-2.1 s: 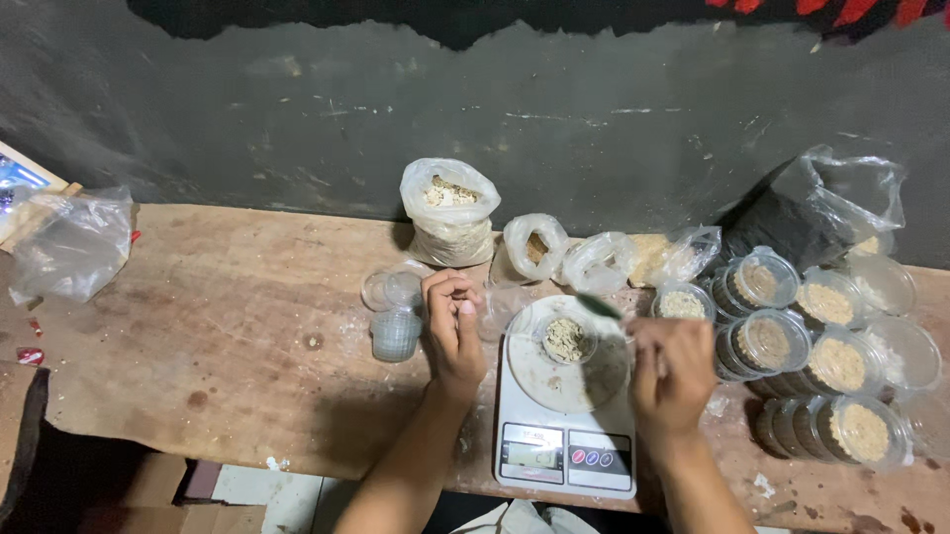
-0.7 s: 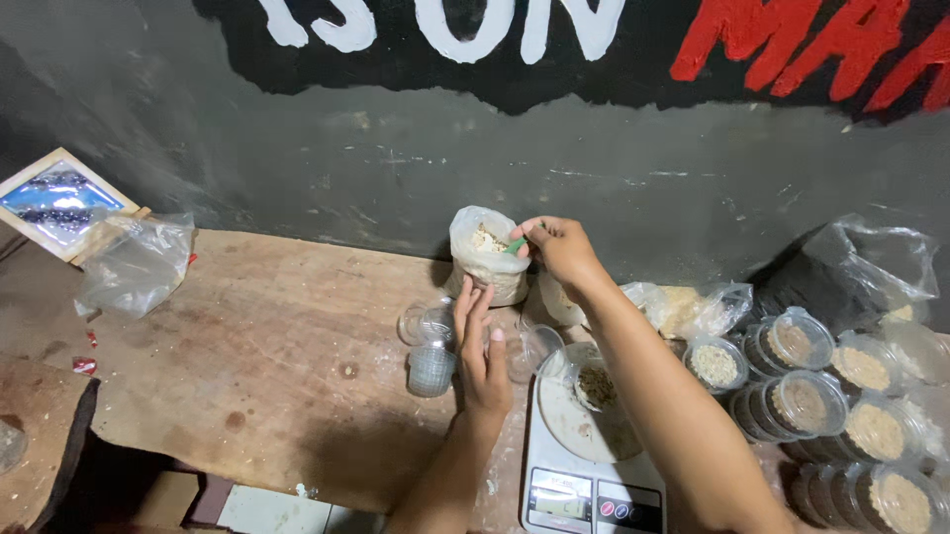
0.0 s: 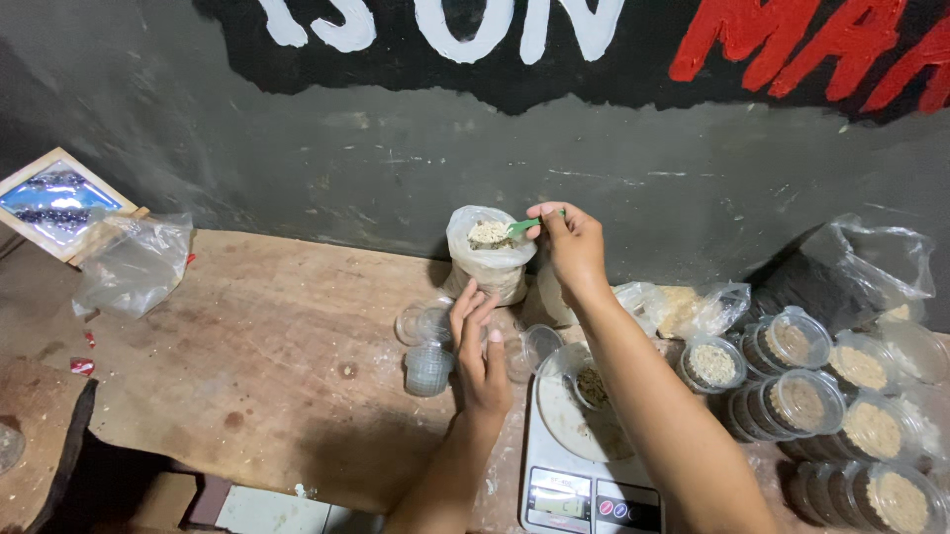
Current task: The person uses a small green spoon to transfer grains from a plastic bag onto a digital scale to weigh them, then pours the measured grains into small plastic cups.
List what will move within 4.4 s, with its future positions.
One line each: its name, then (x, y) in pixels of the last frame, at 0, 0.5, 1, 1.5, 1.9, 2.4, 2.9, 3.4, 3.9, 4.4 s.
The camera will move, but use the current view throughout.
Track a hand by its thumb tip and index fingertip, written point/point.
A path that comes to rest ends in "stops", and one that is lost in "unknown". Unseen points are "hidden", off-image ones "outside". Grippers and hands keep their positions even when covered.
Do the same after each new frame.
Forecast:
small green spoon: (520, 227) (527, 225) (568, 235) (650, 363) (637, 386) (640, 387) (636, 391) (661, 391) (701, 425) (625, 401)
left hand: (495, 334)/(499, 295) (491, 334)/(499, 317) (491, 334)/(507, 330) (501, 341)/(520, 348) (509, 348)/(520, 360) (517, 354)/(523, 370) (511, 355)/(519, 366) (509, 353)/(521, 364) (504, 357)/(530, 335) (501, 353)/(538, 347)
right hand: (545, 210)/(527, 211) (559, 206)/(540, 209) (605, 218)/(586, 219) (688, 352)/(666, 351) (676, 377)/(653, 376) (680, 386)/(661, 382) (662, 406)/(648, 393) (691, 416)/(686, 401) (736, 462)/(731, 445) (656, 435)/(646, 419)

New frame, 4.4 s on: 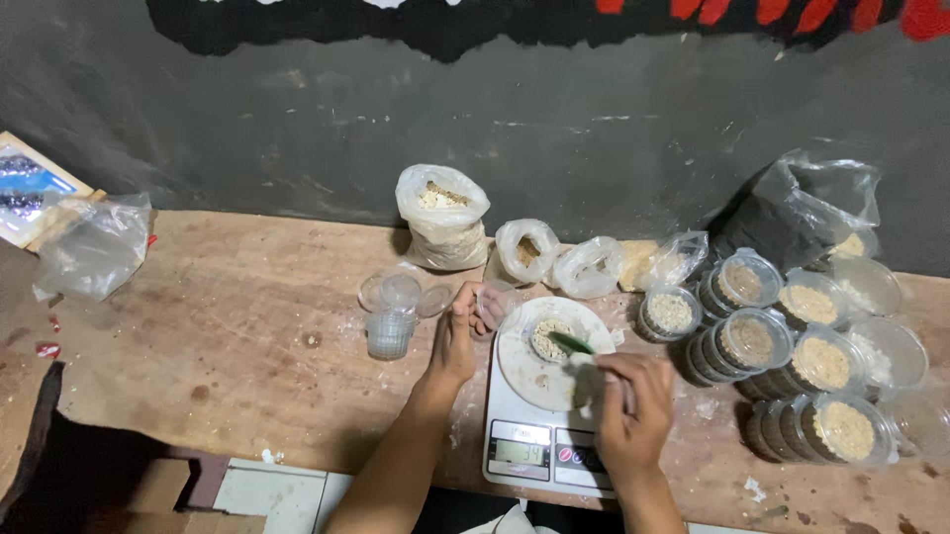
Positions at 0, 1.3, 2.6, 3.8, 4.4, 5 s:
small green spoon: (580, 347) (462, 189) (479, 198) (476, 181) stops
left hand: (453, 306)/(498, 302) (448, 289)/(435, 241) (444, 286)/(430, 238) (446, 286)/(425, 236) (442, 285)/(427, 238) (439, 285)/(437, 241)
right hand: (611, 378)/(601, 363) (478, 184)/(473, 184) (483, 189)/(473, 192) (502, 171)/(489, 166) stops

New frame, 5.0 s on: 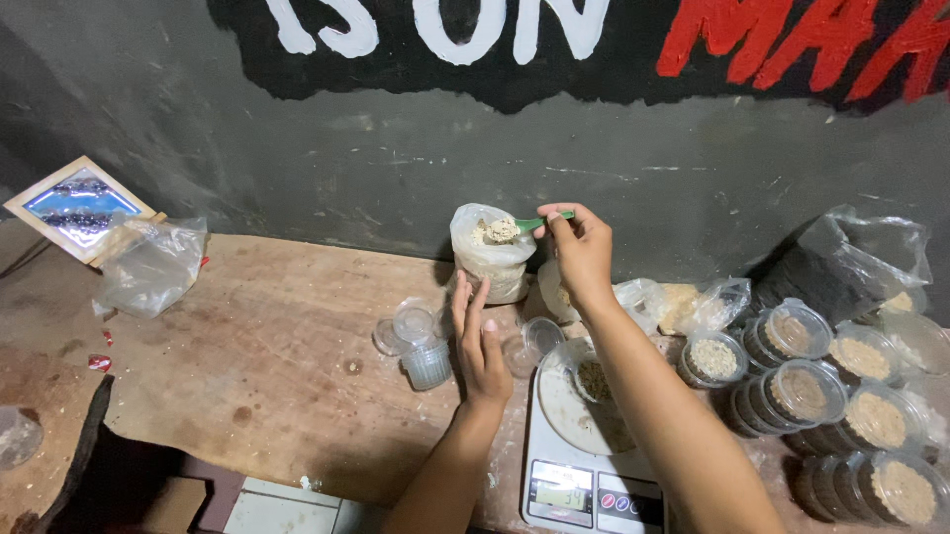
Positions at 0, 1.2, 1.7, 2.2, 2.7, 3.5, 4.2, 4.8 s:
small green spoon: (527, 224) (524, 230) (547, 228) (632, 337) (643, 376) (747, 411) (634, 386) (664, 379)
left hand: (487, 320)/(486, 278) (486, 321)/(492, 282) (486, 322)/(494, 285) (497, 323)/(519, 332) (491, 325)/(514, 332) (488, 325)/(511, 329) stops
right hand: (553, 218)/(540, 211) (550, 224)/(537, 217) (580, 226)/(568, 217) (665, 338)/(652, 327) (670, 405)/(659, 391) (795, 442)/(783, 427) (666, 412)/(655, 398) (702, 408)/(685, 398)

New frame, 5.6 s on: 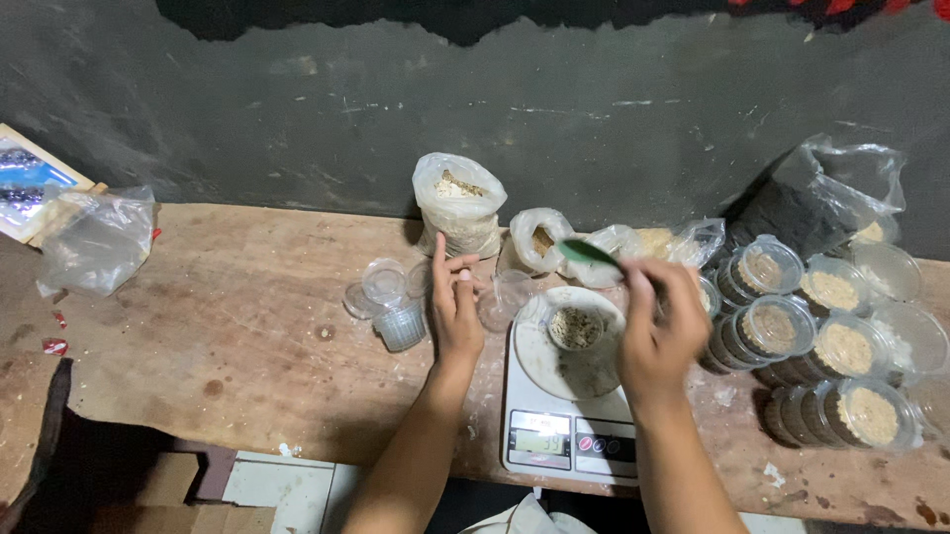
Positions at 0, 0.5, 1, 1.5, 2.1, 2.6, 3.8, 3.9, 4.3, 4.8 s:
small green spoon: (601, 258) (477, 183) (495, 170) (476, 191) (509, 164) (604, 272) (648, 313) (648, 314) (602, 323) (637, 309)
left hand: (461, 274)/(435, 237) (470, 269)/(439, 232) (471, 268)/(436, 232) (470, 270)/(437, 233) (470, 269)/(439, 233) (460, 272)/(449, 252) (454, 271)/(452, 258) stops
right hand: (637, 267)/(622, 263) (482, 165)/(476, 174) (529, 150)/(509, 150) (482, 171)/(470, 182) (542, 148)/(525, 146) (641, 261)/(624, 260) (691, 331)/(672, 326) (694, 331)/(675, 327) (637, 323)/(617, 325) (685, 326)/(665, 317)

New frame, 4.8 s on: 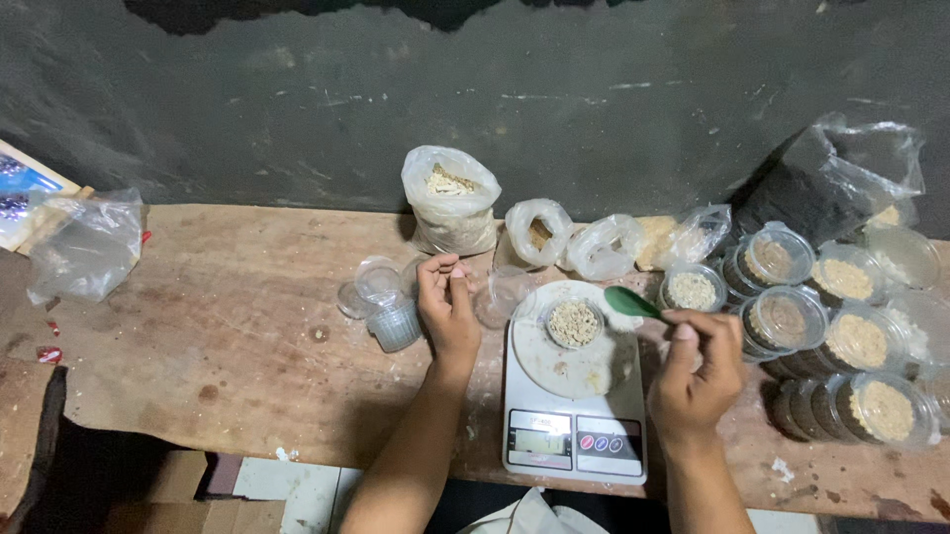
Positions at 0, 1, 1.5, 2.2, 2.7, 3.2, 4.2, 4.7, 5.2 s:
small green spoon: (641, 309) (629, 319) (591, 225) (480, 188) stops
small clear lidded cup: (573, 323) (573, 323) (573, 323) (573, 323) (576, 330) (569, 344) (583, 347) (584, 357) (589, 354)
left hand: (454, 272)/(454, 262) (452, 272)/(457, 264) (460, 272)/(465, 267) (466, 272)/(469, 267) (531, 318)/(550, 292) (563, 357)/(577, 343) (582, 356)/(589, 358) (581, 379)/(585, 380) (581, 372)/(580, 376)
right hand: (692, 329)/(670, 318) (675, 341)/(659, 330) (637, 226)/(620, 220) (559, 180)/(582, 134) (651, 345)/(648, 319) (579, 370)/(585, 335) (594, 376)/(597, 350) (599, 390)/(597, 382) (602, 394)/(594, 377)

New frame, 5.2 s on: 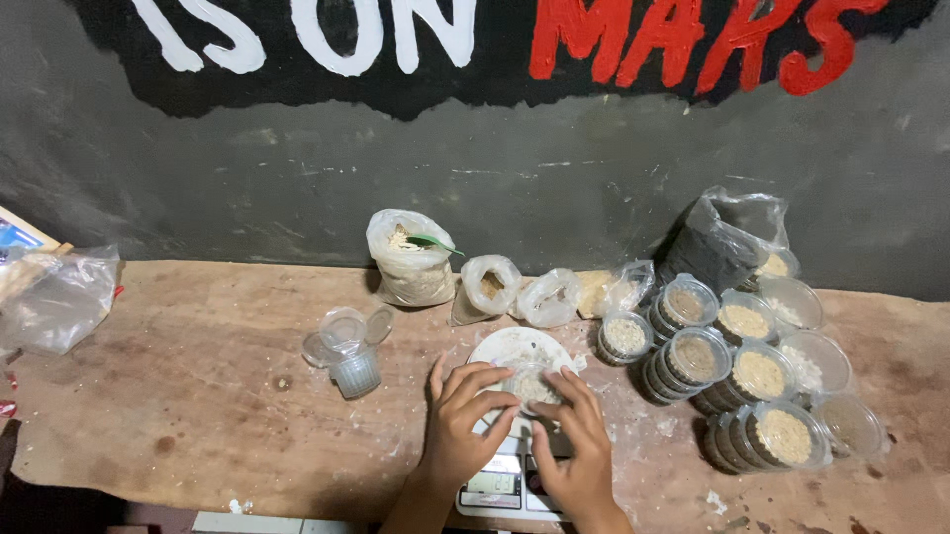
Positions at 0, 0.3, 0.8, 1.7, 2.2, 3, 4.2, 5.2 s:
small clear lidded cup: (530, 390) (531, 385) (526, 387) (535, 418) (531, 425) (507, 400) hidden (613, 335)
stack of empty clear cups: (353, 365) (353, 365) (353, 365) (353, 365) (353, 365) (353, 365) (345, 357) (400, 391)
left hand: (516, 403)/(514, 406) (502, 393)/(502, 385) (509, 391)/(505, 374) (521, 402)/(524, 395) (523, 405)/(522, 405) (481, 395)/(485, 378) (379, 362)/(315, 345) (416, 400)/(378, 388)
right hand: (535, 423)/(528, 408) (571, 397)/(551, 376) (532, 381)/(536, 364) (541, 400)/(537, 388) (535, 402)/(529, 400) (495, 435)/(502, 412) (611, 325)/(607, 310) (416, 404)/(407, 394)

